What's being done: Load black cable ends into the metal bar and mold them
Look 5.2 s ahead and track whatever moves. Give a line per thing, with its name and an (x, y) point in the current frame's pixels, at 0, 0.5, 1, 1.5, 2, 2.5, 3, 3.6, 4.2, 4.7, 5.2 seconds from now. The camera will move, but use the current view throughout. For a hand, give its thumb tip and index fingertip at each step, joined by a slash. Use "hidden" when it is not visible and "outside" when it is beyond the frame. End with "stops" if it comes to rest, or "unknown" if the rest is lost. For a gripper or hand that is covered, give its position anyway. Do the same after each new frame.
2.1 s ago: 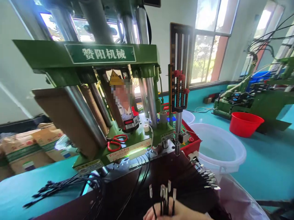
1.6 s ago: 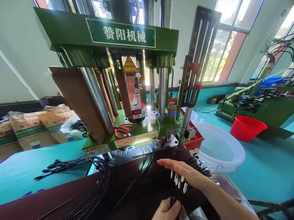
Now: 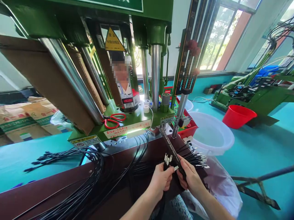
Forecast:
bunch of black cables with metal plugs: (167, 167) (167, 167) (164, 171) (166, 172) (165, 172) (158, 171) (160, 168) stops
long metal bar: (172, 150) (169, 148) (172, 152) (167, 155) (166, 159) (167, 157) (165, 159) stops
left hand: (177, 164)/(170, 169) (176, 164)/(171, 169) (169, 167)/(168, 173) (170, 171)/(171, 174) (169, 171)/(169, 177) (162, 162)/(163, 169) (168, 163)/(162, 168) (160, 159)/(161, 165) (166, 167)/(165, 172) stops
right hand: (180, 160)/(174, 154) (177, 162)/(173, 155) (179, 161)/(175, 154) (177, 162)/(171, 156) (173, 167)/(168, 158) (175, 165)/(170, 158) (175, 167)/(169, 160) stops

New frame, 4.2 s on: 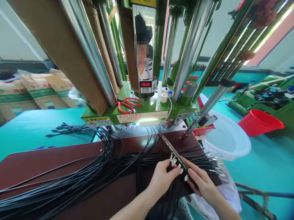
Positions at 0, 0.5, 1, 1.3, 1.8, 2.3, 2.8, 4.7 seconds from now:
bunch of black cables with metal plugs: (174, 167) (171, 166) (170, 166) (170, 165) (164, 166) (167, 165) (166, 165) (165, 170)
left hand: (179, 167)/(176, 171) (176, 164)/(174, 169) (176, 164)/(174, 170) (176, 164)/(173, 169) (167, 155)/(169, 158) (173, 158)/(167, 163) (163, 152)/(161, 170) (162, 151)/(158, 168)
right hand: (188, 168)/(180, 158) (188, 169)/(179, 159) (188, 168)/(180, 159) (186, 170)/(179, 159) (188, 168)/(181, 158) (187, 170)/(179, 159) (189, 170)/(181, 159) (190, 176)/(181, 164)

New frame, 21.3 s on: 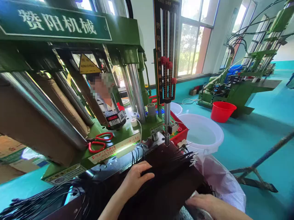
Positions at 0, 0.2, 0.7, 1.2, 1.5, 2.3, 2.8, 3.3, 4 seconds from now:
bunch of black cables with metal plugs: hidden hidden (172, 150) (163, 188) (186, 170) (186, 167) (191, 152) (180, 178) (155, 174)
left hand: (154, 173)/(153, 174) (150, 167)/(147, 174) (147, 170)/(147, 172) (163, 195)/(168, 198) (162, 171)/(164, 171) (170, 201)/(173, 188) (196, 150)/(199, 162) (186, 170)/(189, 176) (158, 165)/(161, 170)
right hand: outside/(187, 205) (187, 215)/(176, 206) (175, 146)/(168, 140) (160, 198)/(152, 208) (179, 165)/(174, 166) (186, 159)/(179, 154) (206, 129)/(191, 117) (174, 163)/(158, 157) (158, 151)/(150, 150)

